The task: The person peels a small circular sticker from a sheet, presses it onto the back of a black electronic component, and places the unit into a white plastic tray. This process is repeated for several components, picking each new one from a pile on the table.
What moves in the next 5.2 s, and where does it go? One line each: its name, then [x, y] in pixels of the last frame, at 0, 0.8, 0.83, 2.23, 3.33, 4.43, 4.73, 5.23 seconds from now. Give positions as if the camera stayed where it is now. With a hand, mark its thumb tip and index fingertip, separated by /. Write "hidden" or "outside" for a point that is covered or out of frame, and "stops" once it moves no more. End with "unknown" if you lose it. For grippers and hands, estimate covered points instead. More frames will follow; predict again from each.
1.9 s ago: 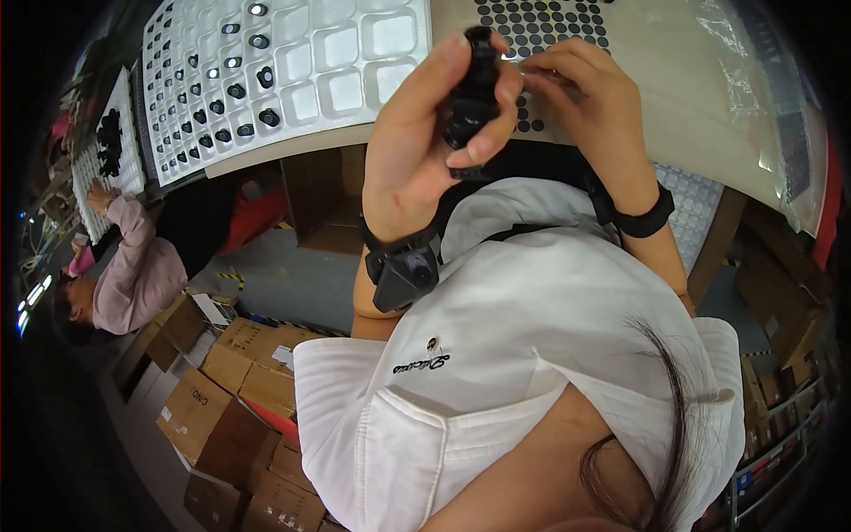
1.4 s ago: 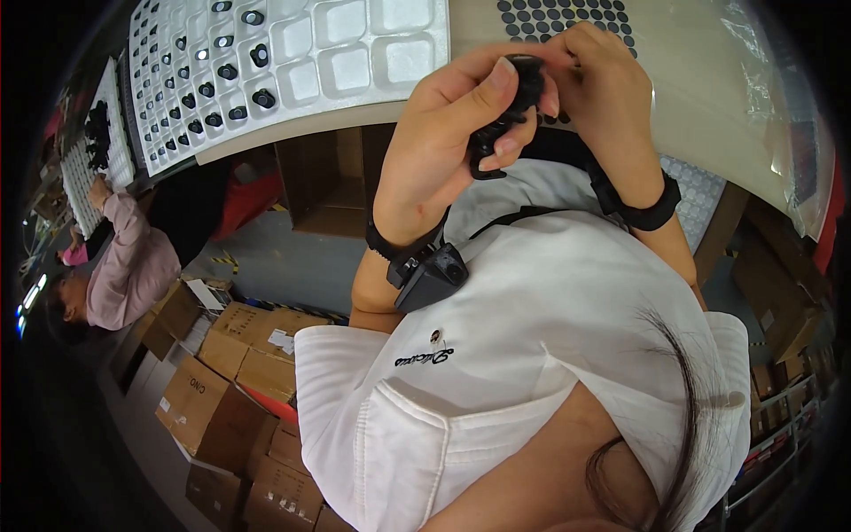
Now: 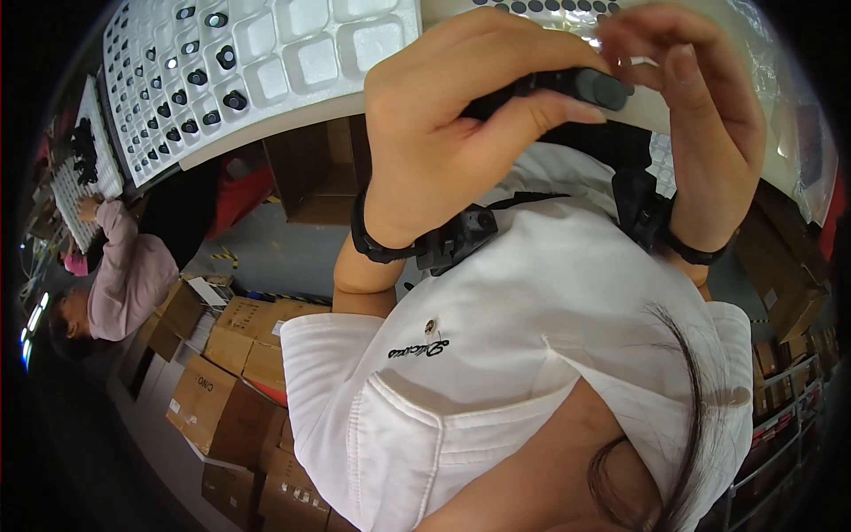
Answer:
bunch of black electronic components: [545, 90] [523, 70] [525, 67] [584, 95] [552, 71] [551, 54] [569, 53] [589, 93]
black electronic component: hidden [551, 66] [553, 66] [624, 113] outside hidden hidden hidden
black electronic component: hidden hidden hidden hidden [577, 67] [574, 54] [585, 49] [626, 82]
round black sticker: hidden hidden hidden hidden hidden [612, 54] [648, 46] [649, 89]
left hand: [551, 97]/[556, 53] [552, 75]/[540, 42] [552, 76]/[538, 42] [622, 134]/[624, 93] [590, 89]/[591, 79] [581, 53]/[582, 51] [588, 42]/[597, 46] [617, 73]/[644, 67]
right hand: [684, 26]/[644, 23] [669, 15]/outside [658, 17]/outside [655, 119]/[662, 114] [647, 28]/outside [624, 53]/[626, 44] [657, 53]/[657, 49] [661, 93]/[668, 86]

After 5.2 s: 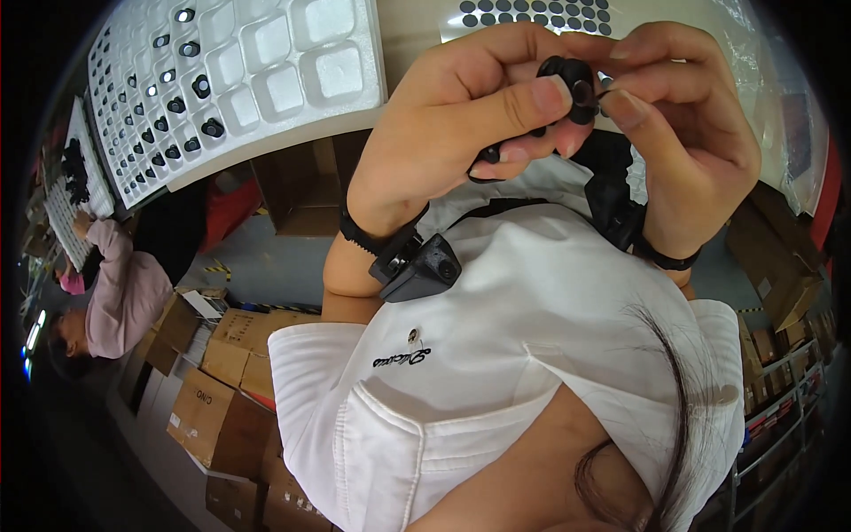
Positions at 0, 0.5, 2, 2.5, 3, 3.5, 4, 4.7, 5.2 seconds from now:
bunch of black electronic components: [539, 106] [540, 108] [523, 93] [529, 109] [518, 99] [506, 68] [534, 76] [568, 84] [567, 92]
black electronic component: hidden hidden [566, 79] [587, 108] [588, 97] hidden hidden hidden hidden
black electronic component: hidden hidden hidden hidden hidden [528, 47] [555, 67] [607, 96] [610, 100]
round black sticker: hidden hidden [633, 85] [601, 105] [591, 95] hidden hidden hidden hidden
round black sticker: hidden hidden hidden hidden hidden hidden [593, 81] [631, 111] [621, 105]
left hand: [564, 83]/[599, 71] [553, 78]/[572, 74] [558, 77]/[579, 57] [583, 123]/[596, 103] [580, 92]/[579, 98] [504, 18]/[556, 32] [568, 72]/[587, 65] [608, 103]/[628, 86] [586, 170]/[620, 129]
right hand: [616, 97]/[622, 89] [601, 102]/[611, 81] [633, 77]/[637, 70] [611, 113]/[620, 100] [587, 115]/[587, 62] [621, 78]/[625, 54] [611, 82]/[614, 75] [649, 104]/[652, 94] [641, 111]/[641, 100]

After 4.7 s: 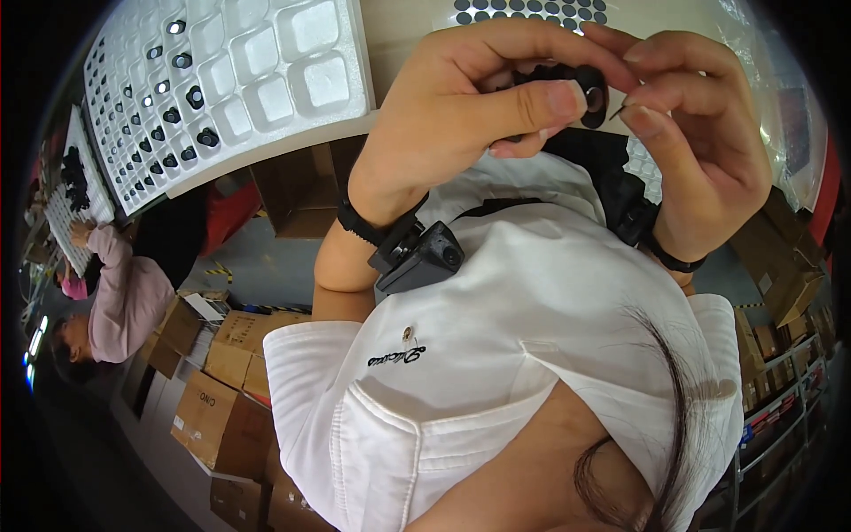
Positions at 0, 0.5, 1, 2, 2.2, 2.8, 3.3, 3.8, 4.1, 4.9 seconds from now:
bunch of black electronic components: [552, 86] [550, 95] [551, 96] [537, 63] [534, 71] [555, 105] [558, 108] [558, 118] [535, 84] [516, 59]
black electronic component: hidden hidden hidden [552, 61] [552, 71] [596, 120] [601, 129] [611, 146] [605, 111] hidden
round black sticker: hidden hidden hidden [589, 91] [585, 89] [608, 128] [610, 129] [613, 146] hidden hidden
left hand: [591, 104]/[614, 86] [570, 173]/[605, 131] [576, 86]/[589, 80] [559, 74]/[553, 51] [566, 94]/[580, 67] [593, 136]/[555, 48] [618, 137]/[542, 37] [617, 165]/[554, 51] [589, 120]/[559, 50] [557, 71]/[561, 51]
right hand: [636, 104]/[638, 93] [628, 110]/[627, 100] [595, 133]/[653, 2] [596, 98]/[600, 84] [599, 93]/[602, 82] [620, 119]/[628, 106] [621, 130]/[630, 116] [609, 178]/[609, 82] [591, 139]/[586, 62] [591, 107]/[598, 100]

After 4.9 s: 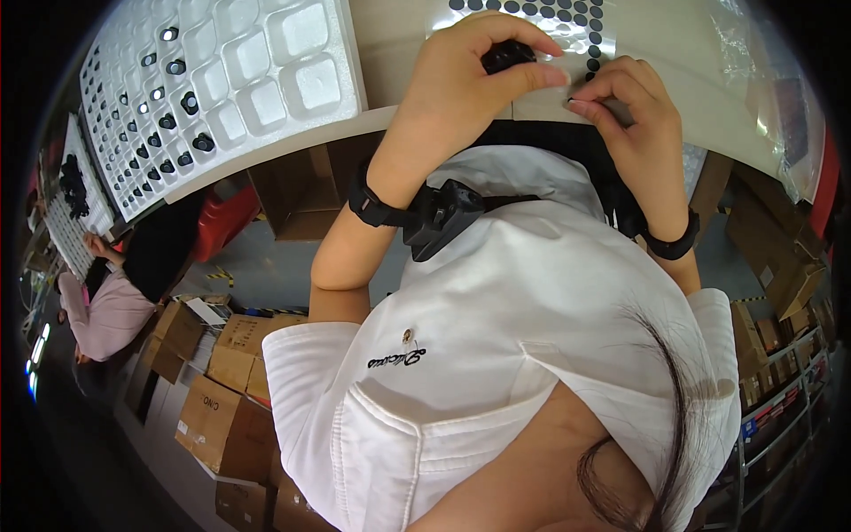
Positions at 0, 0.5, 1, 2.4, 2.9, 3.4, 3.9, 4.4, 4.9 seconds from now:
bunch of black electronic components: [508, 56] [531, 84] [544, 85] [546, 92] [534, 88] hidden hidden hidden hidden
black electronic component: hidden hidden [576, 95] [570, 100] [558, 95] [596, 63] hidden hidden hidden
black electronic component: hidden hidden hidden hidden hidden [559, 74] [548, 53] [554, 56] [589, 91]
round black sticker: [570, 102] [583, 102] [606, 102] hidden hidden hidden hidden hidden hidden
round black sticker: hidden hidden hidden hidden hidden hidden [594, 41] [608, 51] [604, 92]
left hand: [550, 67]/[554, 46] [562, 53]/[567, 11] [582, 124]/[560, 7] [592, 112]/outside [537, 95]/[539, 17] [533, 65]/[560, 58] [535, 49]/[559, 43] [540, 45]/[562, 40] [576, 76]/[606, 66]
right hand: [586, 102]/[593, 95] [645, 87]/[654, 62] [618, 105]/[621, 90] [580, 127]/[580, 63] [559, 106]/[543, 58] [596, 71]/[587, 38] [613, 48]/[611, 31] [619, 45]/[620, 38] [614, 94]/[621, 83]

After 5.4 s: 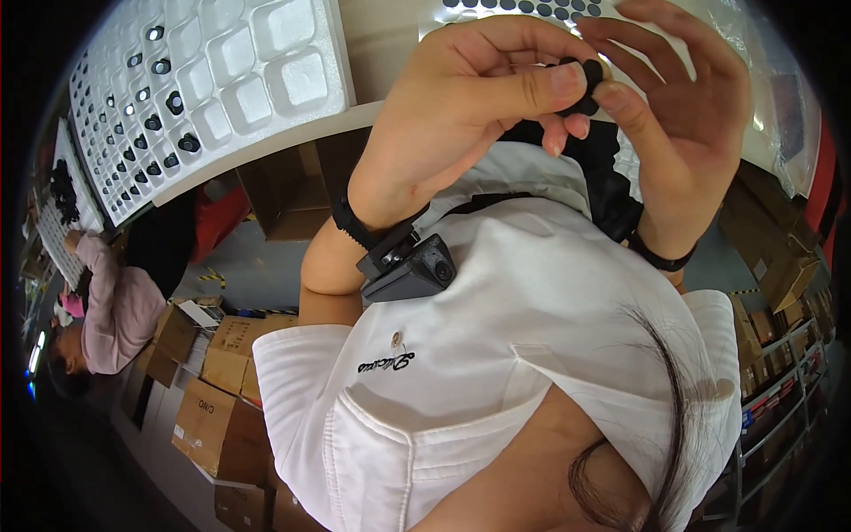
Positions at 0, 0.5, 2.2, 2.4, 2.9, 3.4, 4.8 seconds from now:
black electronic component: [589, 85] outside hidden hidden hidden hidden hidden
black electronic component: hidden [570, 62] [575, 47] [578, 48] [608, 79] [614, 74] hidden
round black sticker: hidden hidden [594, 50] [647, 54] [621, 78] [617, 72] hidden
left hand: [557, 76]/[587, 49] [570, 49]/[587, 50] [558, 41]/[580, 36] [553, 37]/[580, 34] [569, 60]/[597, 49] [571, 57]/[595, 47] [572, 46]/[584, 34]
right hand: [612, 77]/[630, 40] [611, 18]/outside [610, 55]/[608, 43] [650, 52]/[649, 41] [633, 81]/[638, 70] [615, 90]/[649, 23] [659, 67]/[663, 59]

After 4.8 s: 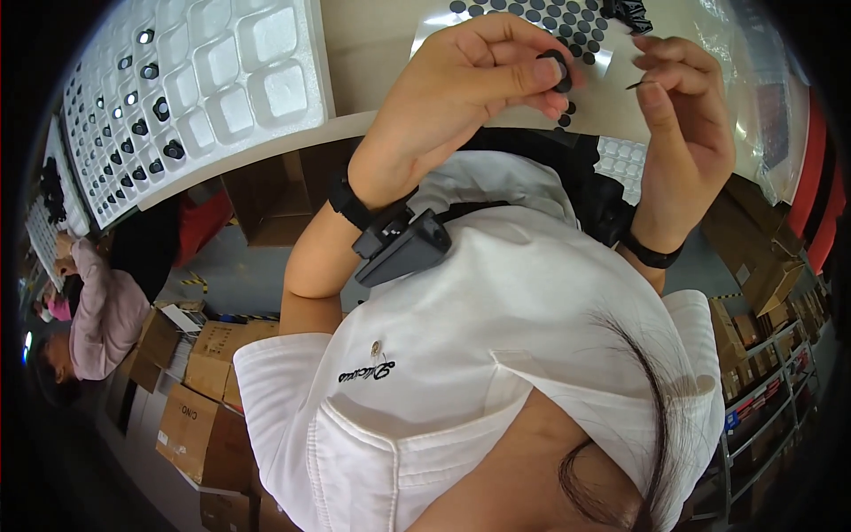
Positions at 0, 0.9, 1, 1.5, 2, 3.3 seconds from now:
clear sheet of round black stickers: [545, 21] [545, 21] [545, 21] [545, 21] [545, 21] [508, 20]
black electronic component: [556, 72] [574, 111] [578, 116] hidden hidden hidden
black electronic component: [125, 63] [125, 63] [125, 63] [125, 63] [125, 63] [126, 93]
round black sticker: [636, 85] [584, 110] [583, 113] hidden hidden hidden
left hand: [551, 65]/[564, 52] [568, 109]/[578, 87] [571, 108]/[584, 83] [560, 66]/[554, 18] [492, 154]/[510, 76] [130, 88]/[129, 76]
right hand: [638, 83]/[643, 76] [578, 120]/[600, 97] [600, 114]/[622, 76] [650, 44]/[667, 8] [608, 48]/outside [584, 60]/[572, 36]

